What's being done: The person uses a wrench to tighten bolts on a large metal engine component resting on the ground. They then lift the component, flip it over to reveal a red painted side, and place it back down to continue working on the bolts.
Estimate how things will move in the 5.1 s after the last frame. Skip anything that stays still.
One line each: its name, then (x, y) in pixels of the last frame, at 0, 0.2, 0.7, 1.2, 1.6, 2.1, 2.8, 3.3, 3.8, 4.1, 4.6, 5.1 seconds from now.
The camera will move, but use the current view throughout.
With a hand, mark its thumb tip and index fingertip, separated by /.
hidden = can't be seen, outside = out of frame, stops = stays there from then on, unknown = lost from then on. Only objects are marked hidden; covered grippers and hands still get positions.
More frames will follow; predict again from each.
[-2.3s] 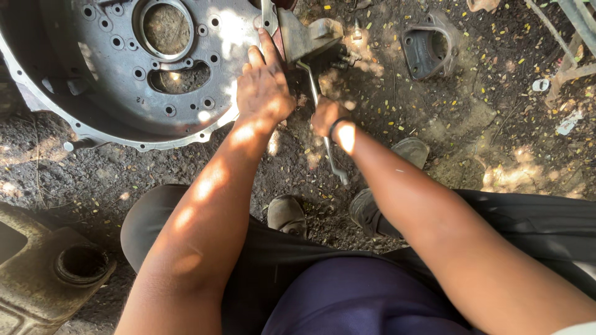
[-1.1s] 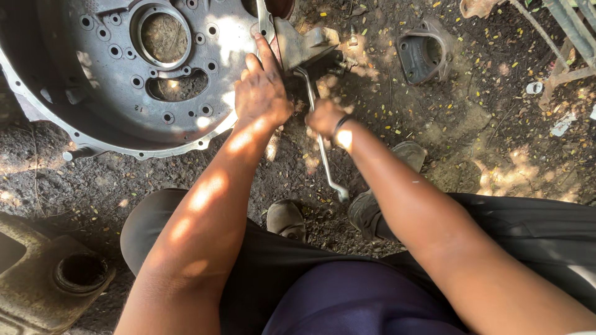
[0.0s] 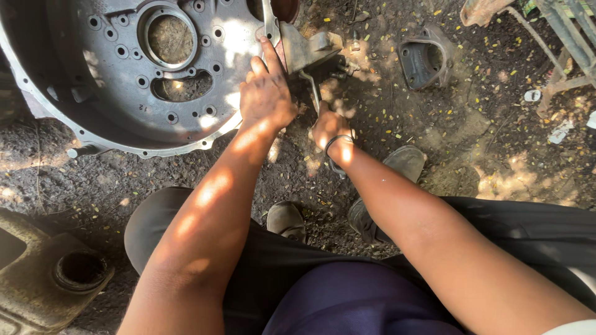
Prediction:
long silver offset ring wrench: (321, 121) (322, 127) (324, 125) (342, 101) (340, 107) (351, 104) (320, 136) (340, 99) (327, 117) (320, 135) (322, 133) (328, 128)
right hand: (325, 119)/(326, 103) (321, 123)/(323, 109) (311, 110)/(315, 110) (320, 87)/(315, 94) (315, 87)/(319, 90) (329, 88)/(334, 94) (309, 124)/(316, 128) (310, 82)/(313, 87) (316, 93)/(315, 94) (317, 125)/(321, 101) (315, 121)/(318, 95) (315, 105)/(310, 97)

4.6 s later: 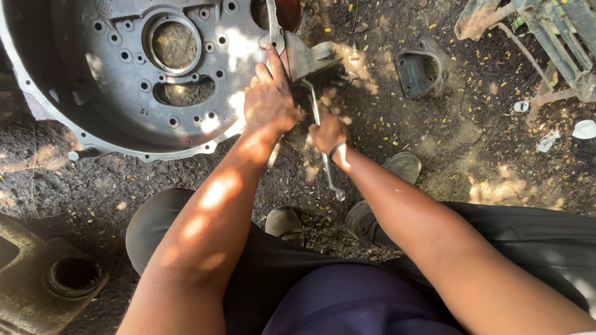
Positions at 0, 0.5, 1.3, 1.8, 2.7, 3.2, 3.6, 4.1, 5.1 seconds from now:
large round metal flywheel housing: (149, 59) (151, 60) (151, 55) (150, 57) (154, 56) (150, 58) (151, 59) (152, 54) (159, 49)
long silver offset ring wrench: (321, 138) (328, 133) (336, 115) (322, 136) (337, 128) (322, 141) (322, 132) (324, 134) (324, 140)
right hand: (315, 127)/(318, 101) (315, 110)/(310, 103) (320, 97)/(321, 101) (316, 127)/(322, 111) (318, 109)/(322, 112) (317, 131)/(320, 121) (316, 128)/(320, 116) (318, 156)/(312, 140) (312, 151)/(315, 158)

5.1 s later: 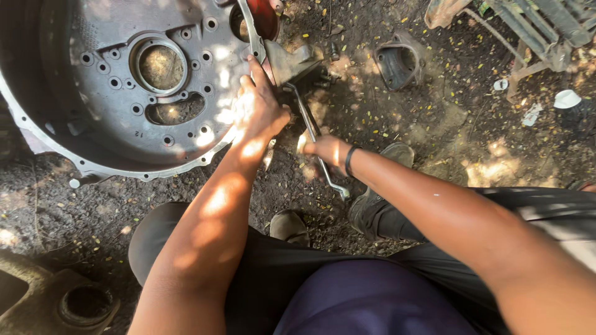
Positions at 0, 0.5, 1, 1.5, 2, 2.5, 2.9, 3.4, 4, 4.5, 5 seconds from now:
large round metal flywheel housing: (138, 71) (136, 69) (135, 67) (132, 66) (126, 60) (125, 56) (133, 59) (130, 58) (131, 56) (139, 60) (139, 55)
left hand: (284, 109)/(244, 53) (283, 111)/(242, 55) (285, 110)/(243, 54) (281, 108)/(240, 54) (284, 103)/(240, 47) (282, 106)/(241, 51) (284, 115)/(244, 57) (284, 112)/(243, 54) (283, 110)/(246, 55) (270, 121)/(246, 64) (263, 103)/(247, 94)
right hand: (304, 151)/(307, 157) (318, 128)/(314, 133) (315, 140)/(312, 134) (308, 147)/(313, 147) (309, 158)/(321, 156) (306, 153)/(315, 160) (300, 138)/(300, 144) (309, 133)/(308, 131) (306, 140)/(306, 142) (312, 162)/(319, 166) (312, 161)/(323, 166)

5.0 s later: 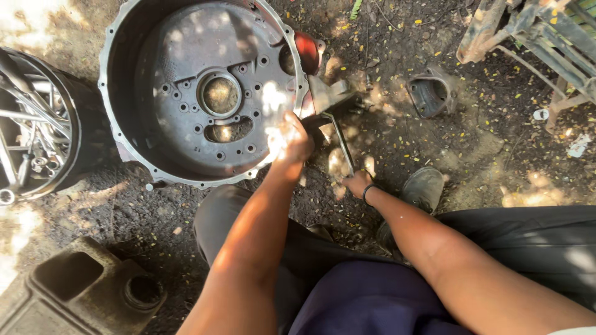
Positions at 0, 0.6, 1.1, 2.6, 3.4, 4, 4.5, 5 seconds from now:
large round metal flywheel housing: (207, 86) (205, 63) (206, 60) (215, 87) (219, 87) (220, 87) (221, 93) (217, 80)
long silver offset ring wrench: (346, 152) (346, 152) (344, 162) (355, 145) stops
left hand: (301, 126)/(288, 117) (301, 128)/(294, 122) (299, 137)/(294, 126) (300, 121)/(295, 113) (303, 115)/(298, 107) (314, 111)/(301, 111) (271, 126)/(267, 141) (272, 129)/(270, 142)
right hand: (342, 180)/(352, 185) (343, 179)/(348, 188) (338, 182)/(346, 189) (353, 165)/(354, 170) (353, 169)/(358, 162) (348, 168)/(358, 170) (349, 171)/(351, 173) (346, 171)/(354, 173)

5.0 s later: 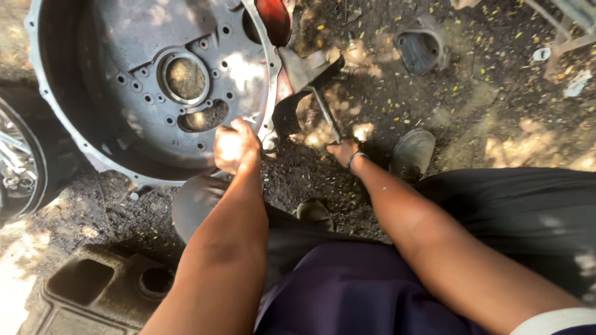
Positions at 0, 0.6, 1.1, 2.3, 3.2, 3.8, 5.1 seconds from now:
large round metal flywheel housing: (158, 74) (161, 64) (163, 59) (161, 71) (160, 72) (160, 67) (165, 69)
long silver offset ring wrench: (330, 119) (324, 127) (326, 129) (340, 106) (358, 77) (369, 57) (369, 57)
left hand: (234, 121)/(235, 135) (238, 120)/(238, 131) (240, 119)/(239, 128) (255, 111)/(243, 118) (253, 125)/(239, 124) (257, 122)/(239, 118) (228, 144)/(230, 147)
right hand: (327, 147)/(335, 147) (326, 149)/(331, 155) (327, 155)/(334, 158) (332, 132)/(333, 141) (358, 108)/(365, 111) (338, 13)/(346, 3) (315, 54)/(313, 35)

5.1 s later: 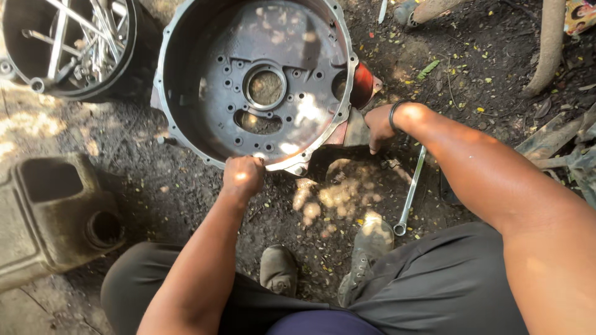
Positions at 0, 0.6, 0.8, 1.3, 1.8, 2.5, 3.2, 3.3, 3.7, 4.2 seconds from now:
large round metal flywheel housing: (257, 80) (255, 85) (256, 81) (255, 81) (255, 74) (256, 65) (257, 61) (255, 61) (256, 70) (255, 71)
handful of metal bolts: hidden hidden hidden (233, 21) (233, 21) (246, 15) (240, 24) (241, 34) (241, 67) (255, 96)
left hand: (255, 166)/(256, 168) (252, 173)/(254, 171) (252, 174)/(255, 171) (253, 172)/(258, 170) (252, 101)/(242, 94) (254, 11)/(228, 14) (245, 23)/(228, 22) (248, 29)/(239, 29) (240, 66)/(237, 61) (260, 88)/(263, 85)
right hand: (375, 153)/(384, 137) (372, 149)/(374, 132) (374, 151)/(378, 134) (358, 133)/(373, 119) (299, 104)/(314, 103) (305, 103)/(317, 95) (304, 100)/(317, 103) (303, 101)/(316, 102) (302, 105)/(315, 104) (307, 105)/(315, 105)

